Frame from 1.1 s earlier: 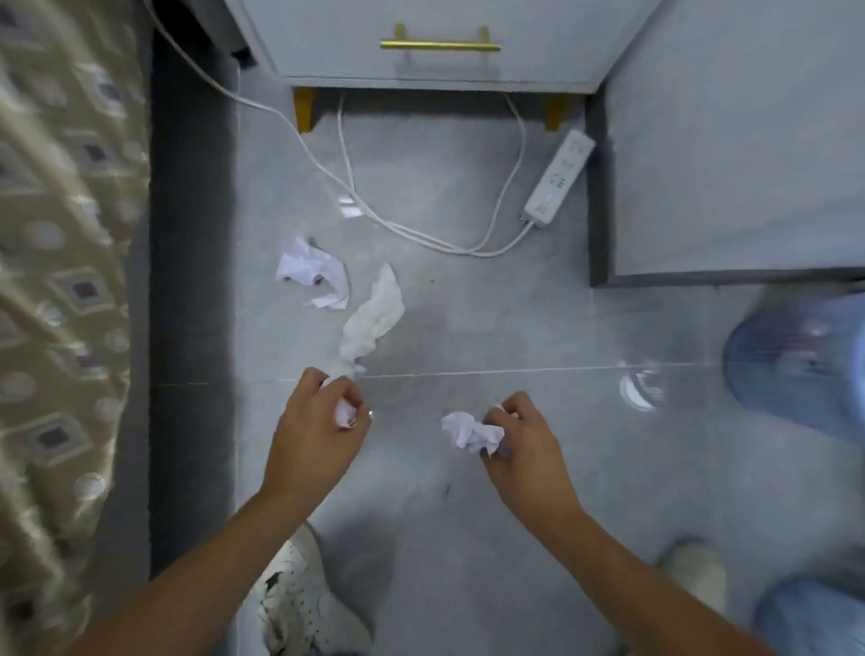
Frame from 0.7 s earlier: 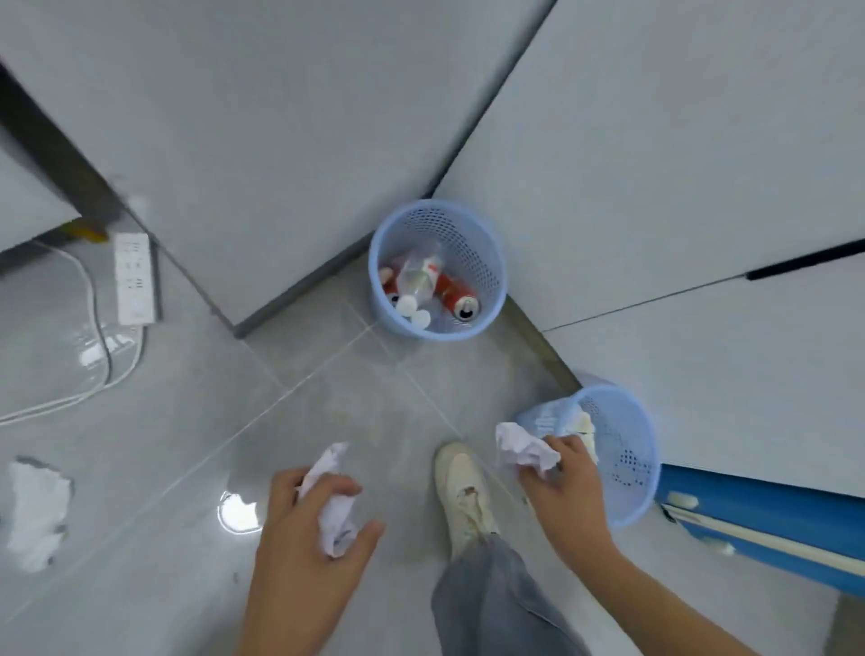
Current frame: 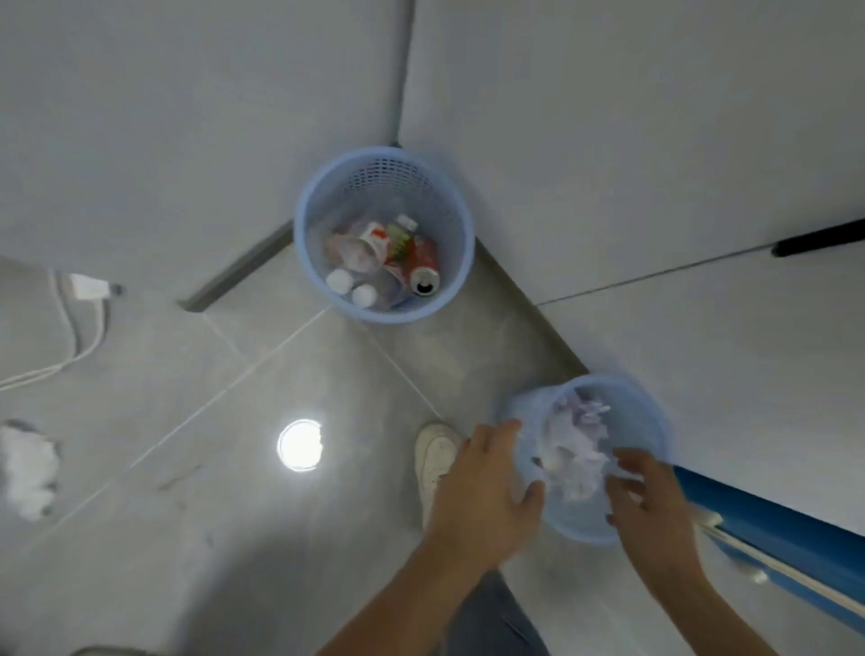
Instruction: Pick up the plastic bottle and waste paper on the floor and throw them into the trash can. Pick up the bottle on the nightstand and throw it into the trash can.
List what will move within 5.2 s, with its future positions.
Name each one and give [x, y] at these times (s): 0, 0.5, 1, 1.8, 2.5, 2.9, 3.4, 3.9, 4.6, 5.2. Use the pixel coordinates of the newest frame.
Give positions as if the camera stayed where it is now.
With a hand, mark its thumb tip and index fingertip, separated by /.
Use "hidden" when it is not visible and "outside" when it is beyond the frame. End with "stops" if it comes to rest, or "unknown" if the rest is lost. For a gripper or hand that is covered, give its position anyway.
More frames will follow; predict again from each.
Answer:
crumpled paper with dark marks: outside outside outside [269, 563] hidden hidden hidden hidden hidden hidden
white tissue: [28, 471] [28, 471] [40, 458] [490, 508] [600, 451] [588, 445] stops
left hand: [541, 482]/[522, 420] outside outside [243, 590]/[204, 603] [571, 595]/[548, 524] unknown
right hand: [609, 479]/[610, 457] [53, 515]/[27, 493] [45, 518]/[5, 500] [462, 567]/[463, 563] [673, 565]/[667, 539] unknown

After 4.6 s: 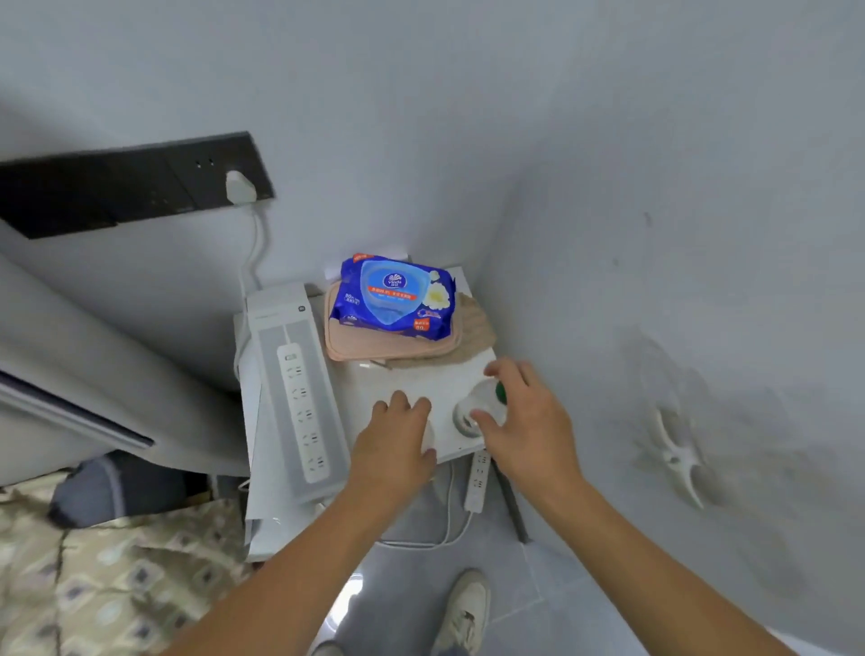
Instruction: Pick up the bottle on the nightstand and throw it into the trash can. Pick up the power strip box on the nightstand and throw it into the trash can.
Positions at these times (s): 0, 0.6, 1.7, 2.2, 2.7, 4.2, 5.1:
plastic bottle with green cap: [480, 407] outside [744, 590] [744, 604] hidden [717, 588] [717, 588]
clear plastic cup: [427, 436] outside [762, 588] [803, 603] hidden hidden outside
printed power strip box: [297, 395] [297, 395] [297, 395] [297, 395] [297, 395] [407, 542] outside
plain long white box: [262, 453] [262, 453] [262, 453] [262, 453] [262, 453] [311, 565] outside
right hand: [475, 415]/[486, 378] outside [824, 653]/[829, 633] outside/[802, 649] outside outside/[450, 613] outside

